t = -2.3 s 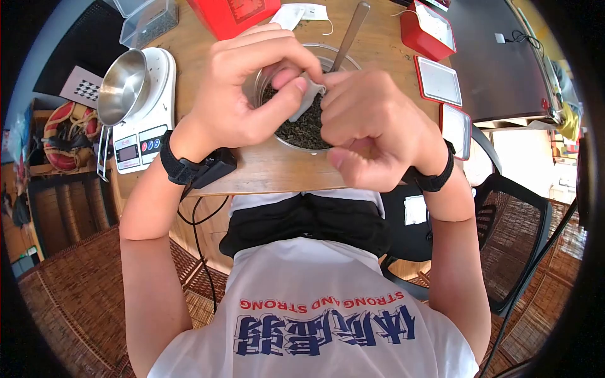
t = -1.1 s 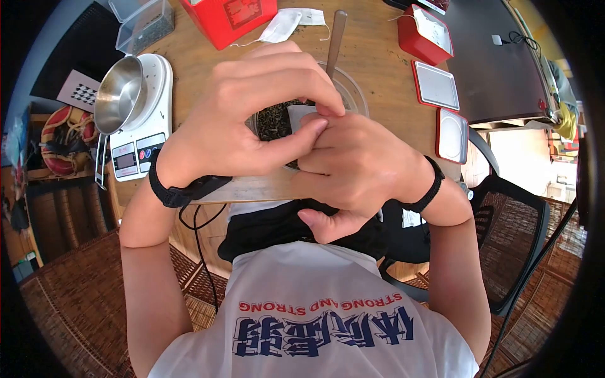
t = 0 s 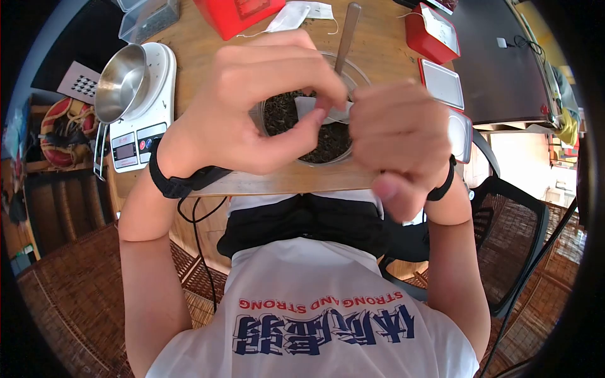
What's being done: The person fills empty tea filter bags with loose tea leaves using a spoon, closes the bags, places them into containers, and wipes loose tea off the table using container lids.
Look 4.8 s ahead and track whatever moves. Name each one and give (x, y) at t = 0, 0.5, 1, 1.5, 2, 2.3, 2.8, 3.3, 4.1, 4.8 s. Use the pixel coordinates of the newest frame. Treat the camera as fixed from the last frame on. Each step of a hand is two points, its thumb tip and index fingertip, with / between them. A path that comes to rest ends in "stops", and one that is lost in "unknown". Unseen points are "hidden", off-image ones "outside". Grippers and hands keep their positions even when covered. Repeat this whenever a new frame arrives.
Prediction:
left hand: (304, 110)/(339, 101) (238, 87)/(258, 34) unknown
right hand: (371, 184)/(382, 158) (449, 89)/(446, 99) (457, 94)/(439, 107) (524, 189)/(463, 185) (519, 269)/(493, 269) (513, 288)/(488, 289) (512, 308)/(481, 315) (504, 336)/(470, 348) (498, 367)/outside unknown

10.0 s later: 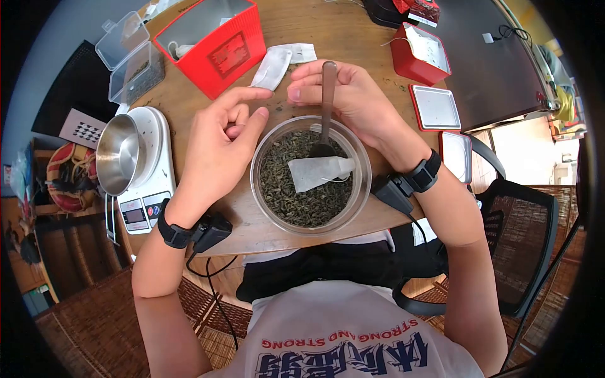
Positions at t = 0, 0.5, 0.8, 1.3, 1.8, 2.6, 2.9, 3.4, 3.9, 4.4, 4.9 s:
white drawstring filter bag: (320, 172) (320, 172) (320, 172) (320, 172) (320, 172) (320, 172) (320, 172) (320, 172) (320, 172) (320, 172) (345, 192)
long-handled brown spoon: (327, 107) (327, 107) (327, 107) (327, 107) (327, 107) (327, 107) (327, 107) (327, 107) (327, 107) (363, 117) (367, 123)
right hand: (299, 88)/(291, 81) (297, 92)/(288, 83) (298, 98)/(291, 81) (305, 93)/(292, 74) (301, 95)/(290, 74) (310, 89)/(302, 80) (326, 85)/(311, 73) (349, 95)/(316, 66) (342, 73)/(336, 76) (351, 73)/(353, 102) (375, 44)/(369, 82)

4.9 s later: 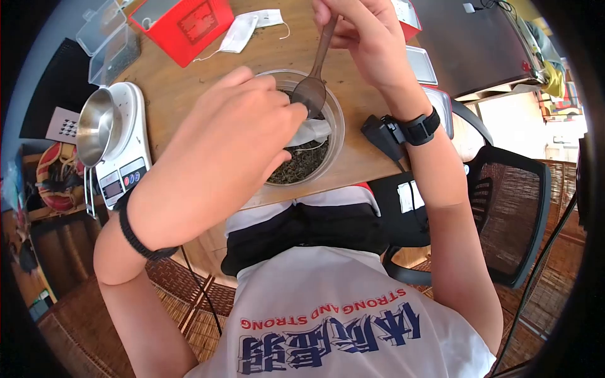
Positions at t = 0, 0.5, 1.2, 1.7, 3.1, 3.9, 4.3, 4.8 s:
white drawstring filter bag: (308, 131) (267, 110) (273, 114) (273, 76) (277, 72) (275, 62) (277, 60) (281, 53)
long-handled brown spoon: (320, 57) (313, 51) (276, 105) stops
left hand: (280, 156)/(281, 131) (268, 119)/(273, 97) (286, 141)/(267, 74) (250, 85)/(238, 31) (262, 93)/(242, 17) (263, 87)/(257, 18) (259, 86)/(256, 20) (259, 81)/outside
right hand: outside/(321, 21) (308, 6)/(306, 28) (288, 99)/(285, 76) (285, 72)/(292, 64) (281, 75)/(293, 69) (285, 58)/(291, 58) (281, 48)/(276, 50) (288, 37)/(274, 29)

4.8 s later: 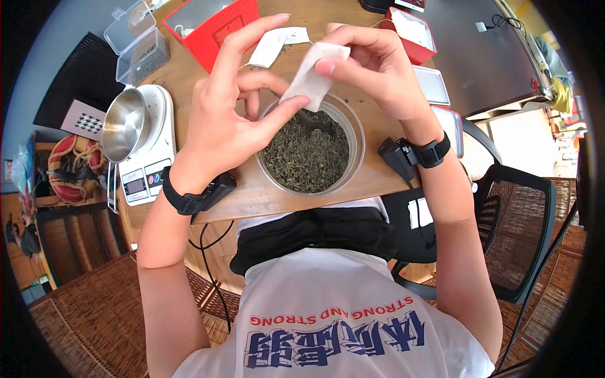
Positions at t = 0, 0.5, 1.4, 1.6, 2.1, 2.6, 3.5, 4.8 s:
white drawstring filter bag: (314, 76) (317, 80) (411, 11) (408, 25) (403, 22) hidden hidden hidden
flat empty filter bag: (267, 50) (267, 50) (267, 50) (267, 50) (267, 50) (267, 50) (309, 6) hidden
flat empty filter bag: (295, 35) (295, 35) (295, 35) (295, 35) (295, 35) (295, 35) (318, 25) hidden
left hand: (293, 99)/(275, 23) (291, 105)/(284, 32) (285, 90)/(286, 52) (286, 87)/(286, 56) (293, 95)/(280, 106) (283, 111)/(277, 123) (292, 121)/(274, 132) (292, 119)/(273, 131)
right hand: (323, 64)/(310, 54) (314, 85)/(310, 74) (417, 8)/(423, 8) (409, 25)/(418, 16) (406, 26)/(414, 27) outside (311, 9)/(319, 6) (221, 38)/(227, 38)

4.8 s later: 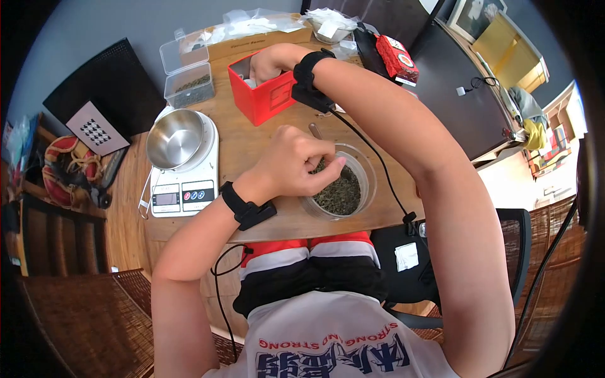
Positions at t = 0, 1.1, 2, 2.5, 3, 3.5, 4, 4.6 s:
plump filled tea bag: hidden (370, 61) (360, 104) (354, 127) (343, 136) (347, 133) stops
small filled tea bag: hidden (302, 69) (374, 143) (374, 143) (374, 143) hidden hidden hidden
left hand: (338, 160)/(322, 167) (331, 150)/(320, 159) (324, 135)/(317, 147) (335, 133)/(329, 132) (338, 135)/(336, 131) (376, 252)/(364, 246) (323, 233)/(323, 231) (295, 235)/(294, 232)
right hand: (264, 90)/(266, 91) (365, 74)/(355, 65) (373, 109)/(363, 85) (371, 123)/(362, 96) (342, 152)/(339, 126) (344, 146)/(347, 136) (345, 138)/(350, 130) (345, 140)/(346, 127)

